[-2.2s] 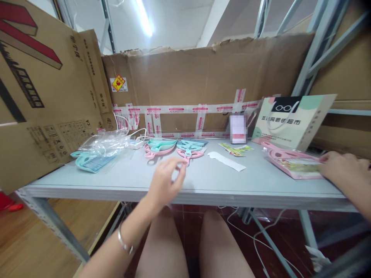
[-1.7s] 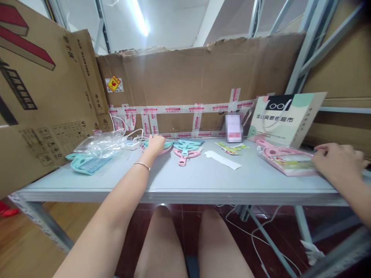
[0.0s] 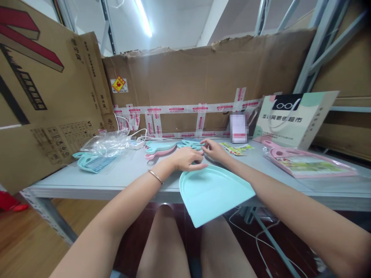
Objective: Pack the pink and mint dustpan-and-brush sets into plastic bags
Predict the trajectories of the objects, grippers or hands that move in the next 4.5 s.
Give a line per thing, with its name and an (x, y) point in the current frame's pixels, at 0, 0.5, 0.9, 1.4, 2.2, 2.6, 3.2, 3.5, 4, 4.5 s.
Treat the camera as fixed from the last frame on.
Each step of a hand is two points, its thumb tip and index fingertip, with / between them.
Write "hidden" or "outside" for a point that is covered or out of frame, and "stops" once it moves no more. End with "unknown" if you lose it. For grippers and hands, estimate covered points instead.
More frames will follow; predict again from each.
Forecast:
mint dustpan: (212, 192) (209, 181) (177, 151) (174, 149) (186, 168) (192, 163) (196, 160) (195, 162) (194, 160) (197, 164)
mint brush with blue bristles: (191, 144) (196, 145) (205, 138) (219, 127) (195, 160) (195, 156) (195, 153) (194, 155) (193, 154) (195, 158)
left hand: (206, 167)/(197, 168) (200, 159)/(193, 160) (169, 133)/(171, 135) (168, 129)/(169, 130) (187, 143)/(187, 138) (190, 137)/(192, 144) (194, 140)/(194, 143) (194, 140)/(188, 148) (192, 137)/(184, 148) (193, 140)/(185, 152)
right hand: (199, 150)/(197, 148) (201, 150)/(200, 149) (198, 154)/(198, 155) (230, 121)/(226, 122) (196, 145)/(199, 148) (199, 142)/(201, 143) (201, 139)/(198, 137) (198, 141)/(195, 139) (198, 141)/(200, 139) (197, 141)/(195, 142)

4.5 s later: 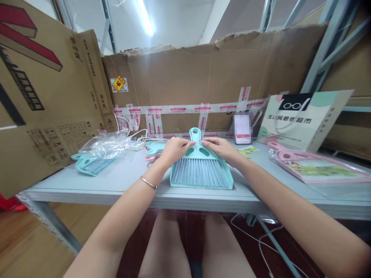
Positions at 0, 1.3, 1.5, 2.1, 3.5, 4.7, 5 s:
mint dustpan: (200, 168) (196, 152) (198, 160) (198, 162) (198, 165) (199, 169) (198, 162)
mint brush with blue bristles: (199, 161) (196, 152) (196, 159) (196, 160) (195, 160) (196, 163) (196, 157)
yellow-green label card with white back: (243, 168) (243, 168) (243, 168) (243, 168) (243, 168) (242, 168) (230, 164)
right hand: (200, 143)/(198, 144) (196, 145)/(188, 149) (196, 145)/(189, 151) (197, 146)/(190, 153) (191, 145)/(193, 152) (228, 160)/(230, 156) (216, 131)/(219, 132)

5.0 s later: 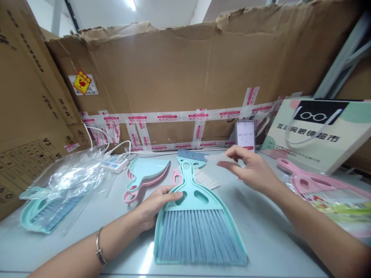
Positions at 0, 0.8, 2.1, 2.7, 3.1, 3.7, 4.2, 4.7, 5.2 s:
mint dustpan: (197, 220) (183, 186) (187, 185) (204, 179) (222, 199) (216, 199) (251, 207) outside outside
mint brush with blue bristles: (193, 209) (179, 179) (183, 175) (199, 172) (217, 192) (212, 192) (245, 197) (298, 259) outside
yellow-green label card with white back: (237, 202) (185, 196) (189, 190) (210, 189) (234, 213) (231, 215) (277, 233) outside hidden
clear plastic bag: hidden hidden hidden hidden (59, 192) (45, 192) (102, 247) (176, 237) (181, 244)
left hand: (186, 194)/(188, 192) (166, 171)/(179, 173) (178, 190)/(174, 171) (111, 172)/(115, 164) (95, 186)/(93, 173) (75, 185)/(82, 181) (67, 226)/(61, 229) (153, 210)/(146, 214) (167, 196)/(173, 186)
right hand: (221, 165)/(224, 166) (190, 210)/(180, 202) (195, 183)/(189, 179) (207, 180)/(207, 172) (225, 196)/(225, 185) (224, 199)/(224, 189) (252, 212)/(253, 196) outside/(313, 253) outside

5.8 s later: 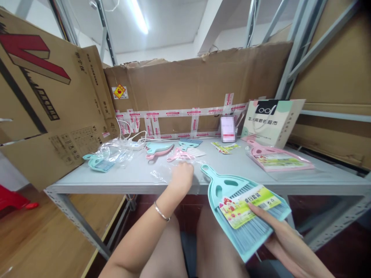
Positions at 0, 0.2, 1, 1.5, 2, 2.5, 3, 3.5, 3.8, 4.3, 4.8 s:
mint dustpan: (242, 210) (234, 217) (204, 212) (197, 213) (200, 206) (201, 197) (200, 191) (201, 195) (198, 189) stops
mint brush with blue bristles: (236, 198) (228, 204) (201, 197) (193, 199) (197, 195) (198, 187) (198, 182) (199, 186) (196, 182) stops
yellow-green label card with white back: (250, 205) (239, 212) (207, 207) (201, 213) (202, 205) (206, 195) (201, 191) (201, 196) (198, 191) (197, 189) (196, 194)
clear plastic bag: (177, 175) (182, 172) (187, 172) (186, 176) (193, 176) (190, 174) (193, 174) (196, 181) (196, 183) (196, 183) (196, 186)
left hand: (188, 172)/(190, 171) (186, 173)/(184, 172) (192, 179)/(195, 183) (186, 176)/(190, 180) (190, 186)/(196, 192) (162, 183)/(164, 192) (184, 191)/(184, 186) (175, 189)/(182, 190) (176, 200)/(177, 188) (176, 192)/(172, 192) (178, 193)/(173, 193)
right hand: (245, 205)/(245, 194) (237, 209)/(234, 201) (208, 200)/(208, 193) (203, 202)/(203, 194) (202, 199)/(206, 194) (204, 193)/(208, 190) (213, 190)/(211, 186) (219, 209)/(220, 190) (215, 204)/(216, 191) (214, 196)/(214, 186) (213, 195)/(213, 188)

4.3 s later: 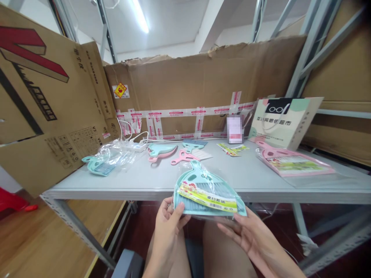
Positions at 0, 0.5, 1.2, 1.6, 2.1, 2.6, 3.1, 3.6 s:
mint dustpan: (207, 195) (207, 197) (205, 196) (204, 186) (204, 181) (203, 179) (201, 181) (202, 183)
mint brush with blue bristles: (205, 188) (205, 190) (203, 190) (202, 182) (203, 177) (201, 175) (199, 177) (200, 179)
yellow-green label card with white back: (208, 198) (207, 204) (210, 188) (207, 179) (205, 173) (206, 171) (205, 174) (206, 177)
clear plastic bag: (207, 192) (207, 195) (205, 198) (205, 193) (205, 184) (204, 181) stops
left hand: (185, 202)/(179, 201) (187, 204)/(180, 203) (184, 201)/(172, 195) (187, 200)/(176, 191) (183, 199)/(186, 190) (182, 191)/(179, 186) (180, 194)/(178, 182) (181, 196)/(178, 183)
right hand: (230, 208)/(226, 194) (227, 205)/(224, 196) (226, 214)/(224, 203) (226, 197)/(231, 209) (232, 206)/(236, 191) (231, 187)/(234, 196) (225, 186)/(239, 187) (229, 190)/(241, 182)

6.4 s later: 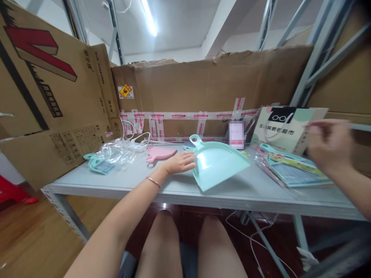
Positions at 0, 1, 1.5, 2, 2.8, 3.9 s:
mint dustpan: (217, 164) (196, 173) (194, 168) (194, 168) (187, 163) (194, 165)
mint brush with blue bristles: hidden hidden hidden hidden (207, 148) (194, 160)
left hand: (193, 166)/(193, 169) (186, 156)/(188, 155) (186, 156)/(191, 155) (186, 155)/(190, 155) (182, 152)/(186, 150) (189, 151)/(189, 155)

